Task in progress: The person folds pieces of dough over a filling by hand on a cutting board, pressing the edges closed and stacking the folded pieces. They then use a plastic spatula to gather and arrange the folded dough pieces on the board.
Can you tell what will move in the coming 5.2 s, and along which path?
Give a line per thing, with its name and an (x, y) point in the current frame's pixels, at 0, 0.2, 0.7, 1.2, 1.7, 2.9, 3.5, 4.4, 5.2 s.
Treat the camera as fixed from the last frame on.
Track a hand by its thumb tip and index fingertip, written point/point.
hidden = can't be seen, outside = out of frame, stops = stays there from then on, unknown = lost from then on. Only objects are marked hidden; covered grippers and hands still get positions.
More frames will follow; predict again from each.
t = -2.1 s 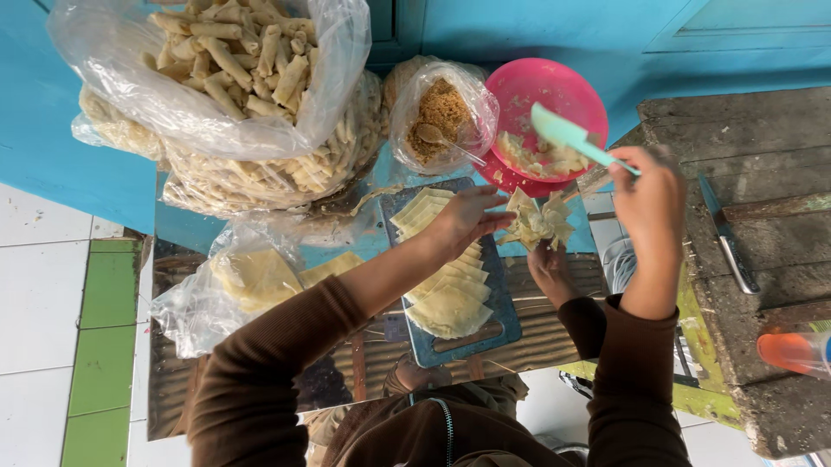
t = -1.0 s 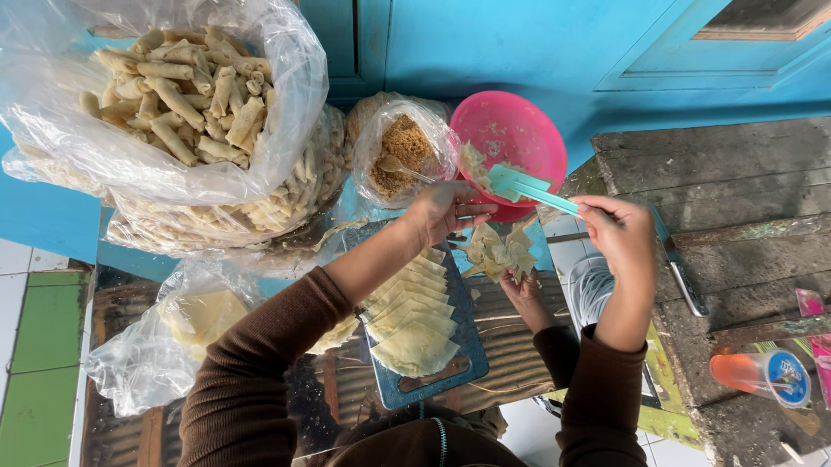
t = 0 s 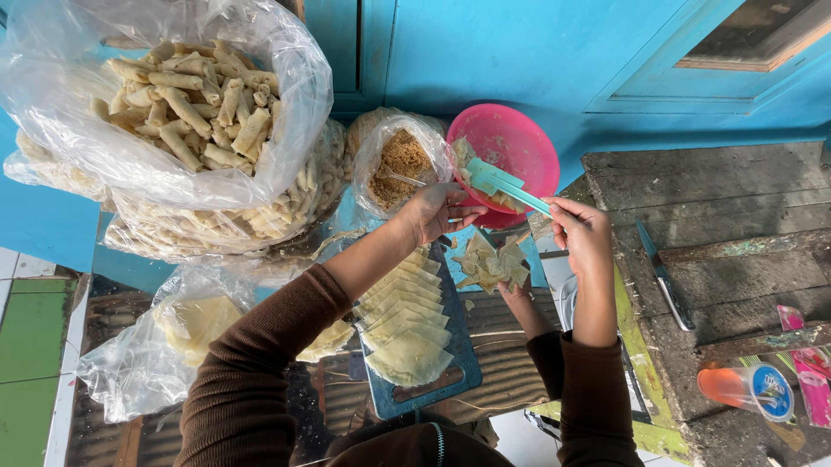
mint green plastic spatula: (510, 188) (509, 186) (506, 183) (532, 182) (471, 296) (484, 318) (475, 301) (453, 276) (451, 253)
left hand: (462, 192)/(479, 190) (463, 191)/(478, 188) (463, 190)/(478, 185) (461, 211)/(468, 200) (401, 345)/(386, 261) (417, 344)/(395, 264) (421, 345)/(393, 260) (422, 345)/(378, 259) (423, 346)/(382, 260)
right hand: (553, 207)/(546, 199) (551, 205)/(544, 198) (546, 202)/(539, 195) (569, 206)/(551, 201) (521, 300)/(510, 298) (526, 330)/(515, 316) (508, 296)/(515, 288) (480, 269)/(489, 262) (478, 249)/(488, 243)

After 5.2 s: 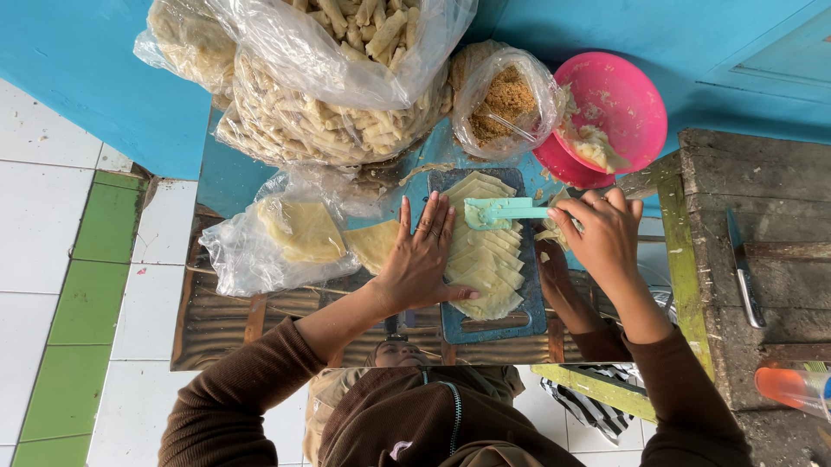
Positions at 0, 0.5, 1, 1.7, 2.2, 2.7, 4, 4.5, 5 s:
mint green plastic spatula: (519, 213) (528, 196) (547, 203) (525, 200) (550, 172) (521, 192) (516, 196) (535, 179) (515, 226)
right hand: (549, 213)/(560, 209) (556, 198)/(568, 194) (575, 209)/(562, 216) (551, 197)/(566, 193) (597, 186)/(597, 179) (571, 194)/(530, 185) (540, 209)/(546, 200) (558, 200)/(563, 192) (541, 243)/(545, 234)

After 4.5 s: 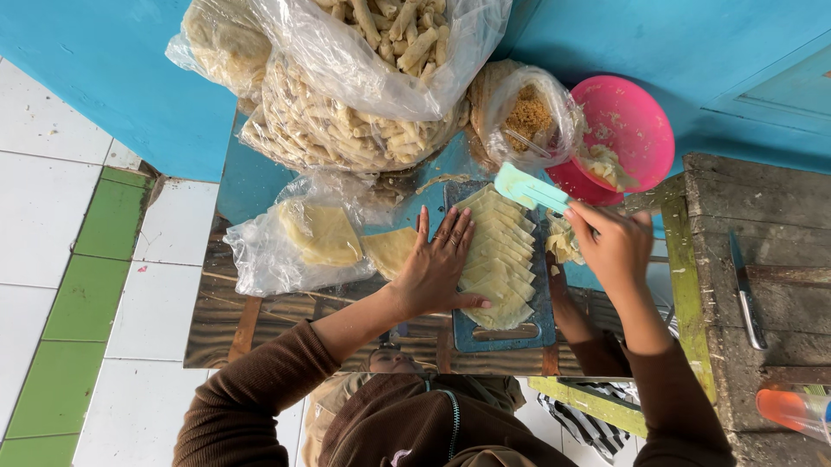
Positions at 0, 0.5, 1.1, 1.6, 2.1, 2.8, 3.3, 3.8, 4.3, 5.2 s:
mint green plastic spatula: (544, 195) (523, 240) (536, 198) (533, 196) (564, 229) (533, 277) (531, 296) (525, 280) (519, 278) (616, 146)
left hand: (489, 307)/(468, 221) (487, 307)/(466, 220) (488, 308)/(467, 221) (489, 306)/(467, 221) (488, 307)/(466, 221) (485, 304)/(465, 220) (484, 306)/(463, 220) (482, 307)/(462, 221) (485, 307)/(463, 221) (472, 290)/(463, 257)
right hand: (567, 216)/(571, 208) (548, 258)/(552, 249) (555, 206)/(560, 201) (559, 210)/(564, 205) (588, 250)/(594, 243) (558, 302)/(560, 294) (558, 320)/(562, 312) (551, 303)/(554, 292) (550, 294)/(552, 285) (630, 158)/(639, 146)

